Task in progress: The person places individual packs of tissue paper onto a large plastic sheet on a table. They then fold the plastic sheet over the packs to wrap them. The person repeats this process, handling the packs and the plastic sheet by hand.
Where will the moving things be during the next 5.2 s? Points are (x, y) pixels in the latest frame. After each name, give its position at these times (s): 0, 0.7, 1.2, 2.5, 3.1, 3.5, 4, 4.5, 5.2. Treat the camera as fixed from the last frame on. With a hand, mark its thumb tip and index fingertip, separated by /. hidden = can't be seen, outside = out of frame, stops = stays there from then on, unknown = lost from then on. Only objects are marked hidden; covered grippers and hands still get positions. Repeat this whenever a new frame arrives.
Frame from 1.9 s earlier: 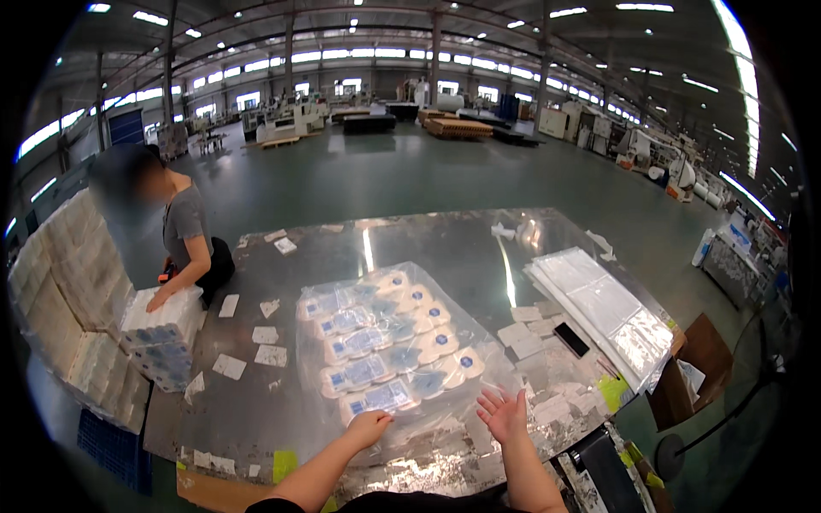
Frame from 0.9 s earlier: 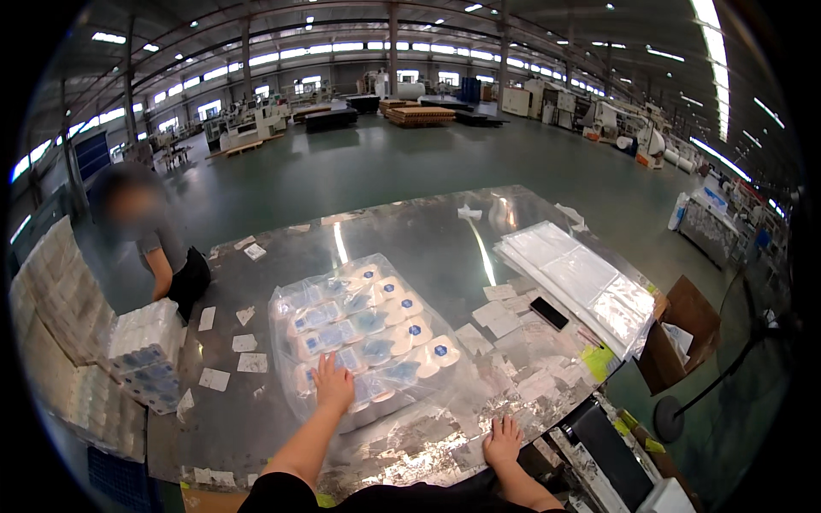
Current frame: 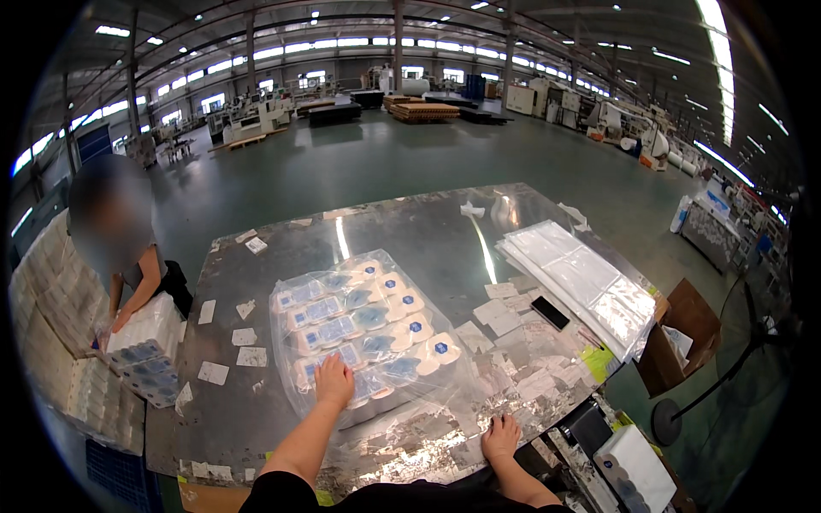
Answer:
large clear plastic bag: (375, 344) (375, 344) (375, 344) (372, 352) (373, 352) (375, 348) (374, 350) (374, 344) (340, 339)
white tissue roll pack with blue label: (635, 471) (635, 471) (635, 471) (536, 362) (522, 398) (516, 412) (513, 416) (506, 435) (437, 461)
left hand: (349, 372)/(344, 370) (348, 372)/(343, 365) (348, 372)/(342, 365) (338, 370)/(334, 370) (342, 370)/(338, 367) (341, 367)/(336, 367) (342, 369)/(338, 369) (378, 403)/(360, 381) (343, 345)/(340, 339)
right hand: (490, 429)/(495, 420) (489, 430)/(494, 421) (490, 430)/(494, 420) (552, 406)/(554, 409) (509, 462)/(510, 467) (515, 451)/(518, 448) (504, 453)/(510, 445) (513, 457)/(513, 443) (495, 412)/(476, 411)

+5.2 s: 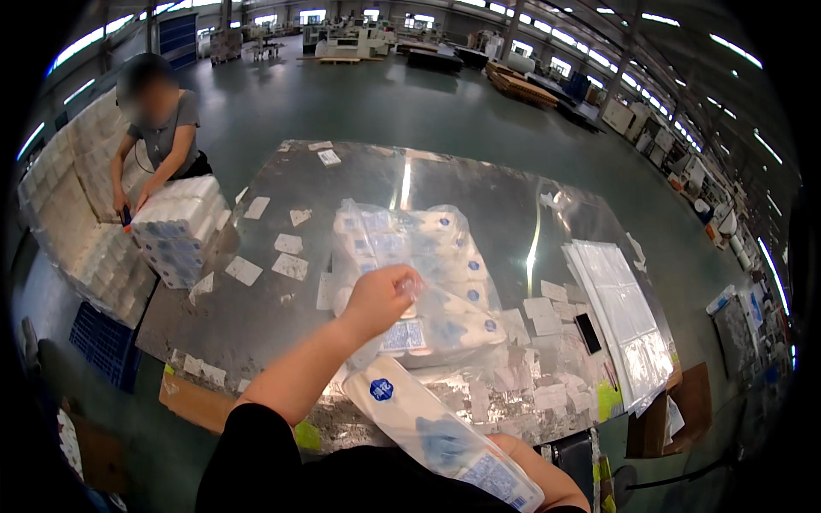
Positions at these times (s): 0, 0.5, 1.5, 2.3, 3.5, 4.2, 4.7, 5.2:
large clear plastic bag: (413, 285) (414, 264) (427, 287) (440, 305) (430, 306) (433, 300) (435, 275) (429, 278)
white tissue roll pack with blue label: (443, 439) (425, 233) (416, 205) stops
white tissue roll pack with blue label: hidden hidden hidden hidden (593, 397) (535, 441) (467, 441) (445, 264)
left hand: (416, 293)/(415, 285) (426, 328)/(436, 316) (400, 348)/(402, 345) (395, 337)/(397, 328) (391, 334)/(392, 325) (394, 335)/(395, 326) (429, 328)/(431, 329) (441, 356)/(450, 348)
right hand: (512, 411)/(495, 402) (419, 319)/(419, 303) (523, 375)/(542, 352) (487, 430)/(500, 419) (511, 439)/(509, 442) (501, 459)/(504, 446) (502, 432)/(484, 424) (426, 324)/(414, 325)

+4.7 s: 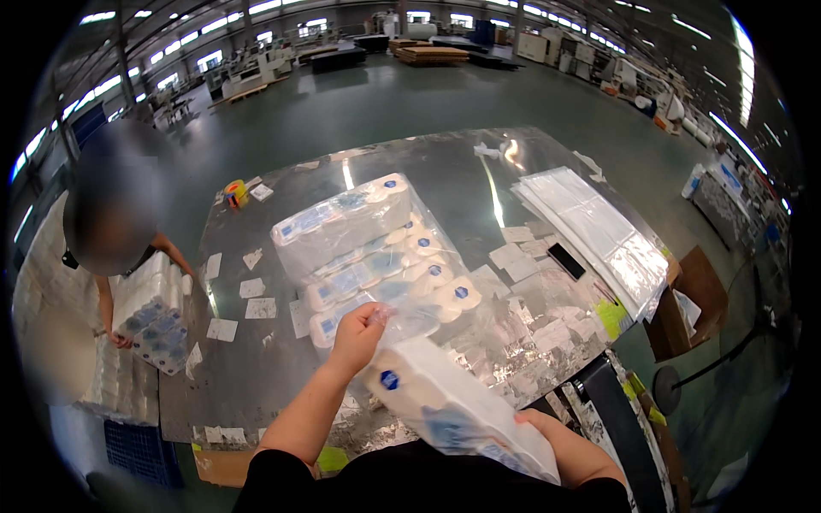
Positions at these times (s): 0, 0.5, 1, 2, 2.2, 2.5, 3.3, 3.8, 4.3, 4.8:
large clear plastic bag: (375, 267) (366, 272) (381, 284) (385, 290) (383, 290) (384, 289) (388, 286) (384, 291) stops
white tissue roll pack with blue label: (462, 413) (386, 251) (357, 229) stops
white tissue roll pack with blue label: (650, 448) (650, 448) (650, 448) (650, 448) (650, 448) (650, 448) (650, 448) (599, 323) (581, 316) (551, 358)
left hand: (387, 318)/(392, 318) (407, 341)/(413, 330) (352, 281)/(354, 262) (354, 323)/(353, 321) (353, 323)/(351, 322) (353, 323)/(351, 322) (356, 321)/(354, 321) (347, 322)/(345, 321) stops
right hand: (510, 387)/(491, 385) (394, 313)/(385, 318) (430, 369)/(423, 366) (485, 383)/(485, 370) (484, 383)/(484, 370) (484, 384)/(485, 370) (485, 386)/(487, 371) (605, 369)/(616, 361) (574, 368)/(591, 362) (517, 429)/(516, 422)

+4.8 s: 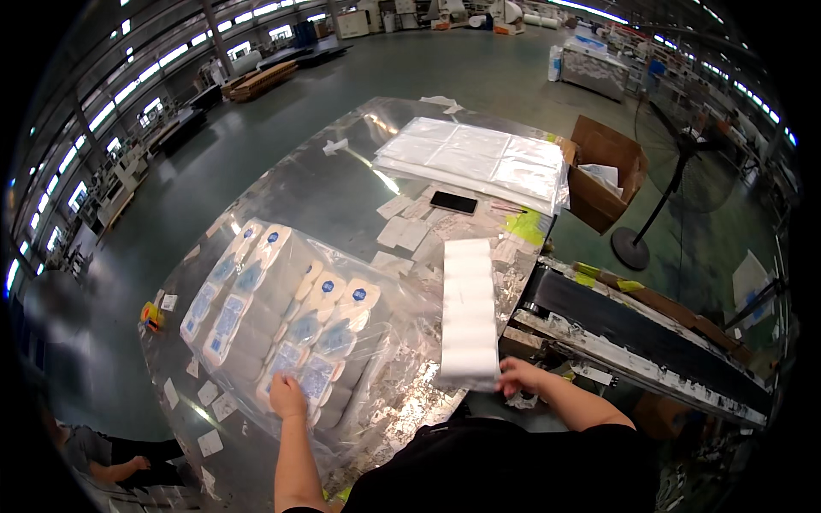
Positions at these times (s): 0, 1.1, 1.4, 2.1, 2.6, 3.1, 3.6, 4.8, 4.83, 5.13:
large clear plastic bag: (301, 333) (267, 332) (241, 352) (257, 338) (275, 319) (286, 319) stops
white tissue roll pack with blue label: (468, 312) (389, 429) (308, 383) (246, 309) stops
left hand: (288, 377)/(286, 379) (288, 358)/(295, 353) (292, 391)/(287, 380) (355, 384)/(355, 365) (339, 380)/(342, 373) (308, 364)/(308, 365) (303, 360)/(302, 361) stops
right hand: (498, 377)/(495, 371) (436, 369)/(420, 374) (386, 366)/(373, 372) (297, 324)/(308, 297) (339, 317)/(335, 276) (478, 328)/(482, 305) (465, 343)/(466, 329) stops

